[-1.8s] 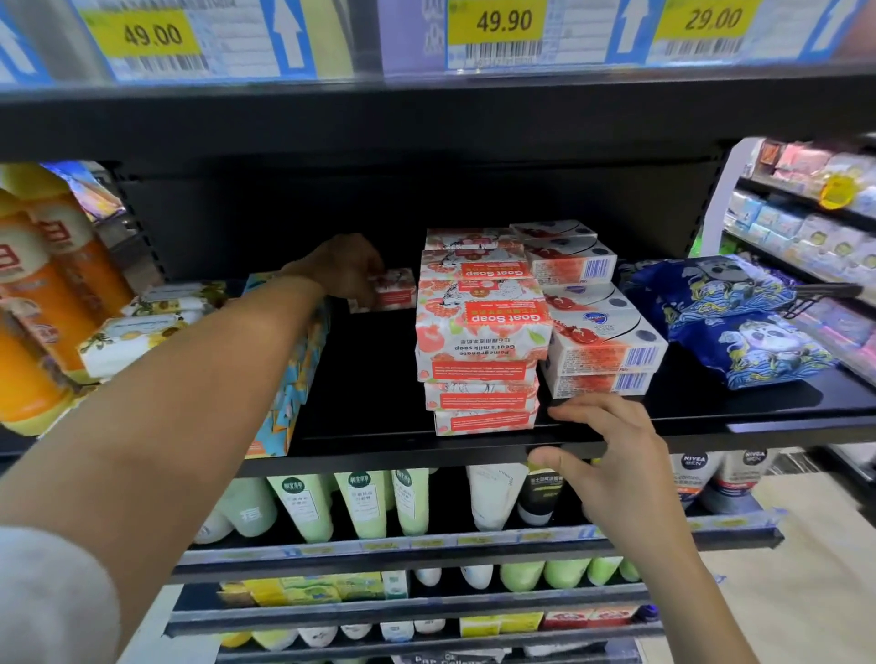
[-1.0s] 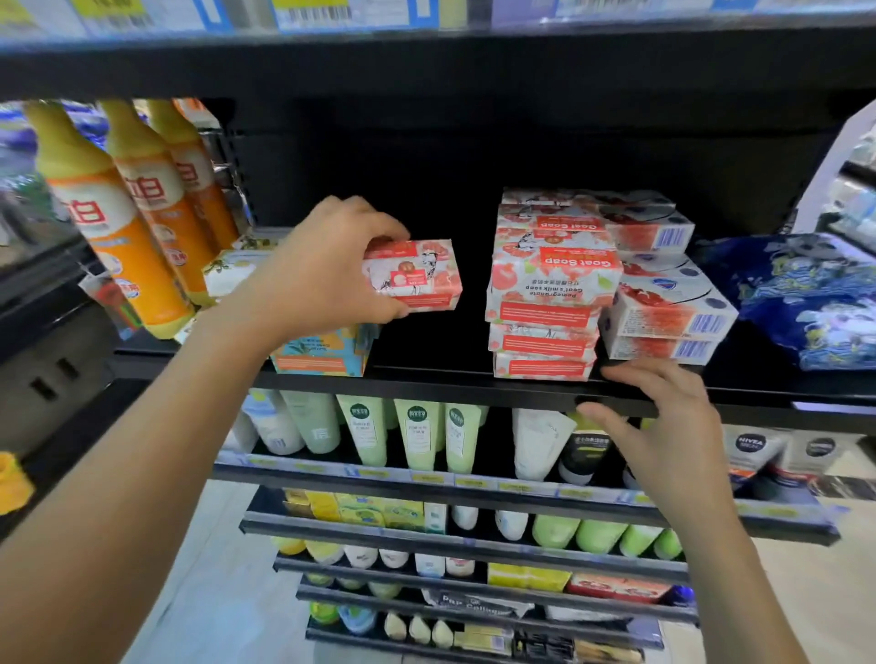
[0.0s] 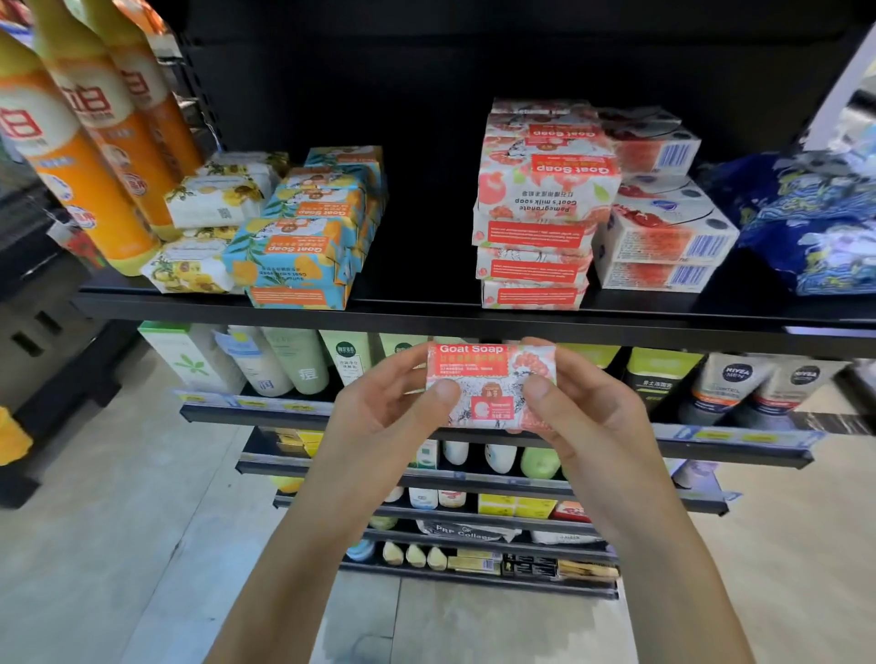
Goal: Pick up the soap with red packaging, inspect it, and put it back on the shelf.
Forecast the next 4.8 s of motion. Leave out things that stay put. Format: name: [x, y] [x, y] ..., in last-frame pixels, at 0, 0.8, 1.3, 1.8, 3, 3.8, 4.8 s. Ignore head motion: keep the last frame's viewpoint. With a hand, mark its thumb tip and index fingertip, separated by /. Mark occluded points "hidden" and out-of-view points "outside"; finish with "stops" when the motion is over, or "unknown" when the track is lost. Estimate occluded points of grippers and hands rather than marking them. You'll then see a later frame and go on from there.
red and white Goat Soap box: [490, 386] [498, 396] [495, 392] [493, 405] [488, 405] [492, 407] [485, 423]
left hand: [469, 386]/[447, 344] [470, 405]/[452, 353] [449, 394]/[464, 388] [448, 408]/[451, 384] [446, 414]/[449, 380] [443, 392]/[461, 387] [453, 432]/[439, 377]
right hand: [532, 386]/[518, 350] [529, 408]/[537, 359] [520, 428]/[537, 365] [538, 411]/[523, 375] [539, 415]/[535, 357] [529, 439]/[540, 382] [522, 429]/[519, 389]

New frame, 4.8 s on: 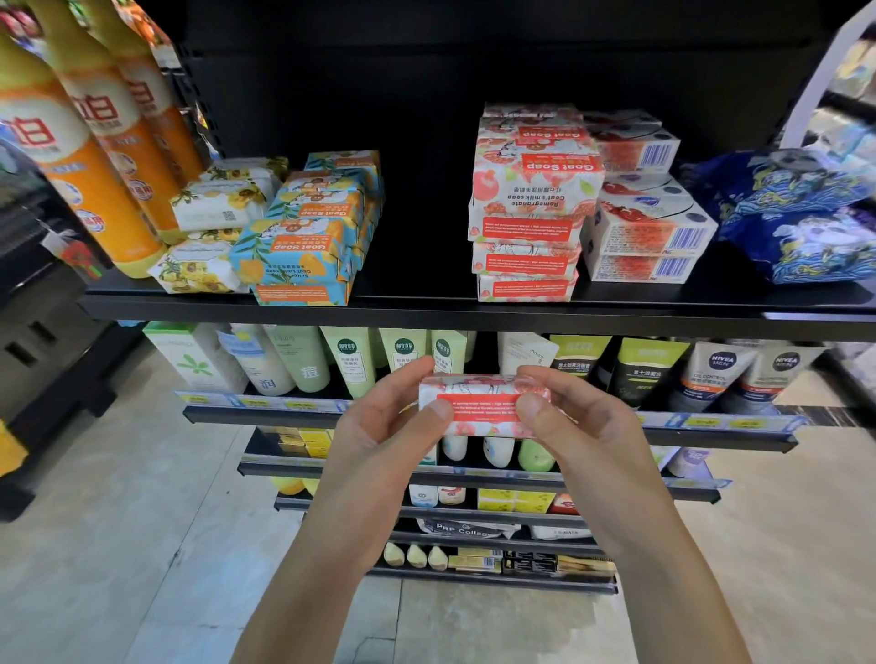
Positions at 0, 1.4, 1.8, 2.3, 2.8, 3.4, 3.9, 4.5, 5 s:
red and white Goat Soap box: [483, 405] [465, 374] [413, 303] [423, 283] [427, 255] [436, 229] [414, 221] stops
red and white Goat Soap box: [538, 178] [538, 178] [538, 178] [538, 178] [538, 178] [538, 178] [537, 180] [636, 169] [637, 174]
red and white Goat Soap box: [527, 227] [527, 227] [527, 227] [527, 227] [527, 227] [527, 227] [527, 227] [525, 209] [534, 210]
left hand: [453, 414]/[438, 366] [463, 417]/[441, 334] [411, 332]/[376, 259] [417, 299]/[393, 247] [414, 267]/[406, 238] [427, 249]/[421, 208] [485, 248]/[449, 182] [523, 229]/[477, 175] [532, 233]/[479, 184]
right hand: [518, 409]/[514, 375] [490, 414]/[507, 334] [550, 341]/[580, 293] [567, 327]/[589, 298] [566, 328]/[588, 297] [581, 275]/[604, 237] [530, 187]/[581, 119] [649, 180]/[697, 137] [650, 181]/[700, 138]

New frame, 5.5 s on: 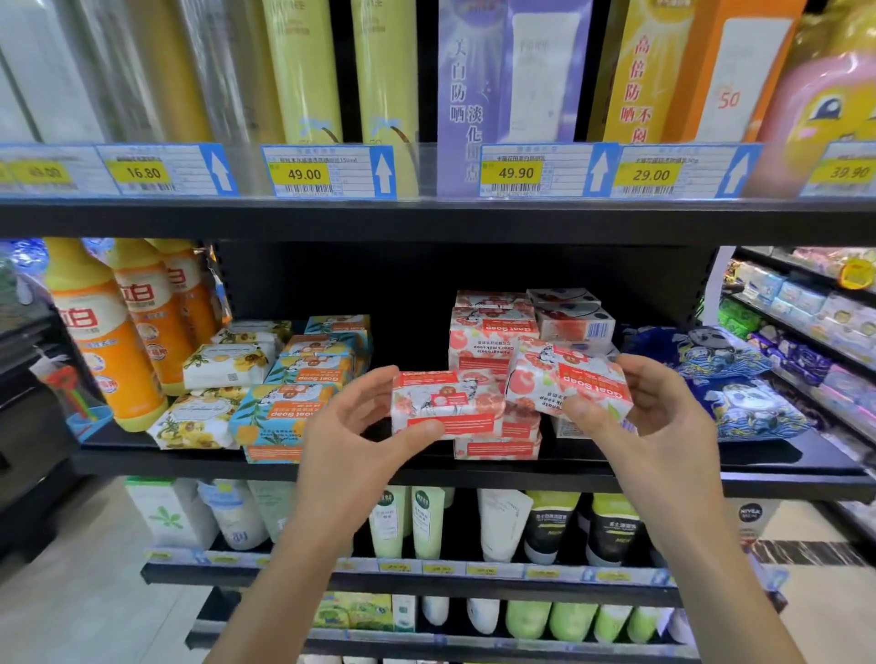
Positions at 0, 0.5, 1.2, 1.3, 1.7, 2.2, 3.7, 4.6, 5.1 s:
red and white Goat Soap box: [568, 383] [427, 459] [391, 451] [393, 449] [393, 435] [393, 429] [392, 381] stops
red and white Goat Soap box: [448, 403] [279, 468] [266, 492] [266, 494] [275, 512] [270, 509] [339, 483] [373, 443] [383, 420]
left hand: [439, 430]/[400, 368] [268, 520]/[238, 444] [246, 542]/[227, 472] [247, 545]/[228, 475] [260, 561]/[241, 489] [257, 559]/[238, 486] [314, 530]/[297, 452] [264, 482]/[236, 463] [266, 482]/[237, 465]
right hand: [576, 405]/[610, 355] [412, 488]/[465, 422] [378, 469]/[420, 450] [383, 468]/[423, 448] [405, 454]/[425, 476] [382, 449]/[390, 430] [349, 522]/[391, 458] [383, 468]/[421, 444] [409, 446]/[432, 463]

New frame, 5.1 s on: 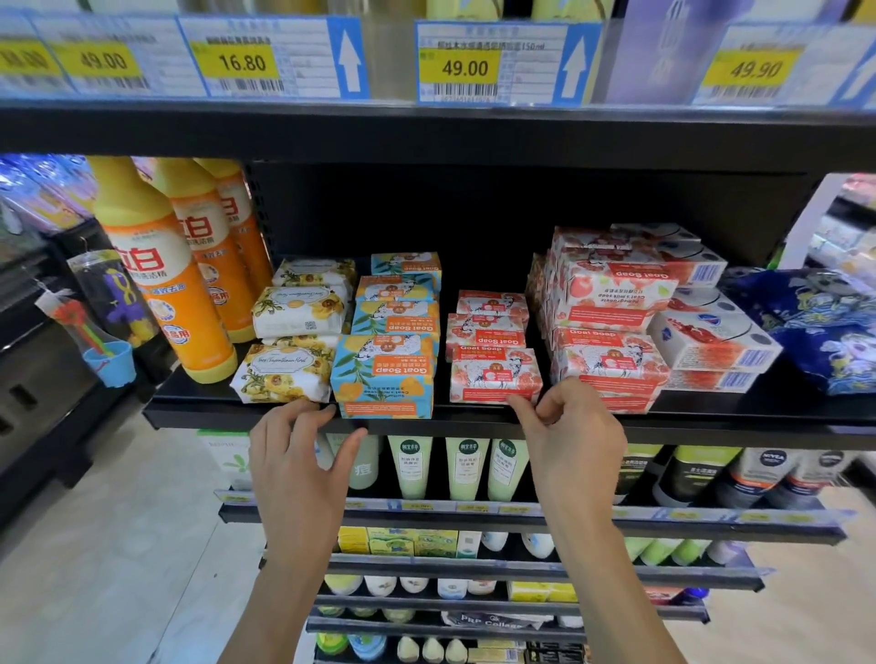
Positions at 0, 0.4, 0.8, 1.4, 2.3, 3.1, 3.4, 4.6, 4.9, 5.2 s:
red and white Goat Soap box: [494, 375] [497, 352] stops
red and white Goat Soap box: [616, 283] [614, 285] [619, 280] [692, 278] [687, 336] [501, 418] [500, 414] [498, 390] stops
red and white Goat Soap box: [610, 361] [610, 361] [610, 361] [619, 361] [592, 397] [394, 504] [389, 505] [464, 463] [476, 439] [510, 333]
left hand: [358, 436]/[325, 418] [357, 439]/[324, 417] [358, 445]/[342, 422] [626, 383]/[583, 324] [596, 424]/[541, 359] [388, 558]/[349, 475] [383, 560]/[347, 479] [474, 515]/[427, 424] [476, 487]/[439, 390] [434, 406]/[411, 342]
right hand: [512, 399]/[545, 420] [586, 312]/[642, 278] [590, 293]/[652, 251] [673, 297]/[751, 245] [696, 364]/[731, 300] [473, 445]/[539, 378] [487, 440]/[537, 387] [468, 512]/[472, 407] [481, 483]/[483, 394] [515, 366]/[528, 285]

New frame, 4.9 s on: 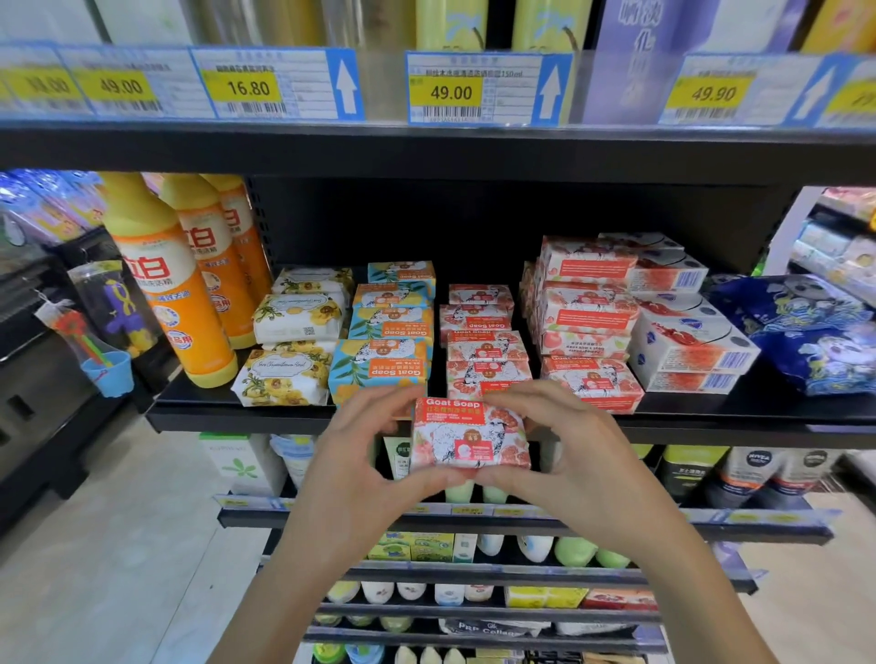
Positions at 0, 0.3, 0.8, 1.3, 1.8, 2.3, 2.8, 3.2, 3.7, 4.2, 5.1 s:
red and white Goat Soap box: [469, 434] [501, 335] [476, 267] [479, 278] stops
red and white Goat Soap box: [589, 260] [589, 260] [584, 257] [579, 254] [574, 250] [591, 258] [677, 273] [689, 290] [644, 282] [485, 286] [484, 295]
red and white Goat Soap box: [589, 307] [589, 307] [589, 307] [589, 307] [589, 307] [589, 307] [589, 307] [600, 309] [525, 318] [406, 340] [420, 344]
left hand: [469, 478]/[434, 389] [430, 405]/[408, 345] [423, 394]/[407, 345] [421, 395]/[406, 347] [420, 397]/[406, 348] [424, 390]/[405, 334] [579, 329]/[528, 274] [600, 326]/[545, 274] [518, 343]/[471, 287] [400, 378]/[363, 317] [421, 388]/[382, 317]
right hand: [474, 476]/[476, 393] [506, 366]/[518, 289] [477, 279]/[480, 235] [496, 292]/[489, 260] [521, 273]/[535, 211] [582, 275]/[598, 230] [661, 293]/[690, 253] [678, 308]/[712, 265] [633, 311]/[663, 252] [480, 301]/[497, 254] [453, 333]/[446, 281]

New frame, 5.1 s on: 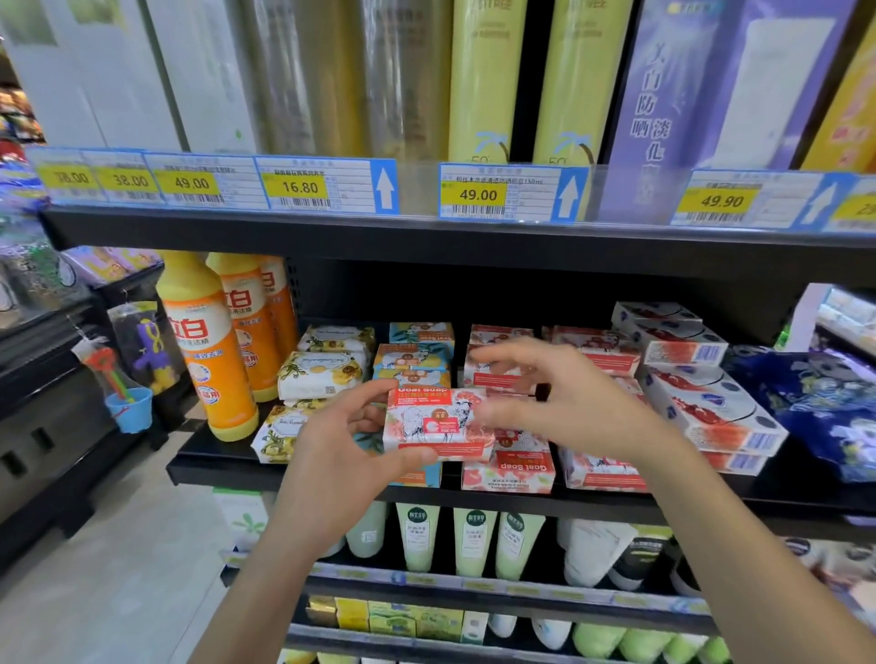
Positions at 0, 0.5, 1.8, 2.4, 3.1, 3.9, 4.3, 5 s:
red and white Goat Soap box: [439, 422] [491, 408] [545, 407] [545, 407] [545, 407] [545, 407] [545, 407] hidden
red and white Goat Soap box: [594, 348] [594, 348] [589, 351] [684, 377] [723, 401] [517, 439] [511, 438] [511, 434]
red and white Goat Soap box: [597, 411] [597, 411] [597, 411] [597, 411] [601, 399] [413, 395] [415, 411] [501, 358]
left hand: [437, 461]/[402, 385] [463, 460]/[427, 358] [439, 459]/[418, 390] [589, 420]/[565, 364] [611, 417]/[578, 354] [408, 426]/[378, 361] [406, 449]/[381, 376] [463, 455]/[433, 375]
right hand: [472, 409]/[466, 353] [500, 432]/[499, 364] [580, 368]/[596, 322] [658, 399]/[687, 351] [697, 422]/[728, 367] [506, 462]/[525, 391] [491, 466]/[518, 389] [500, 385]/[518, 324]

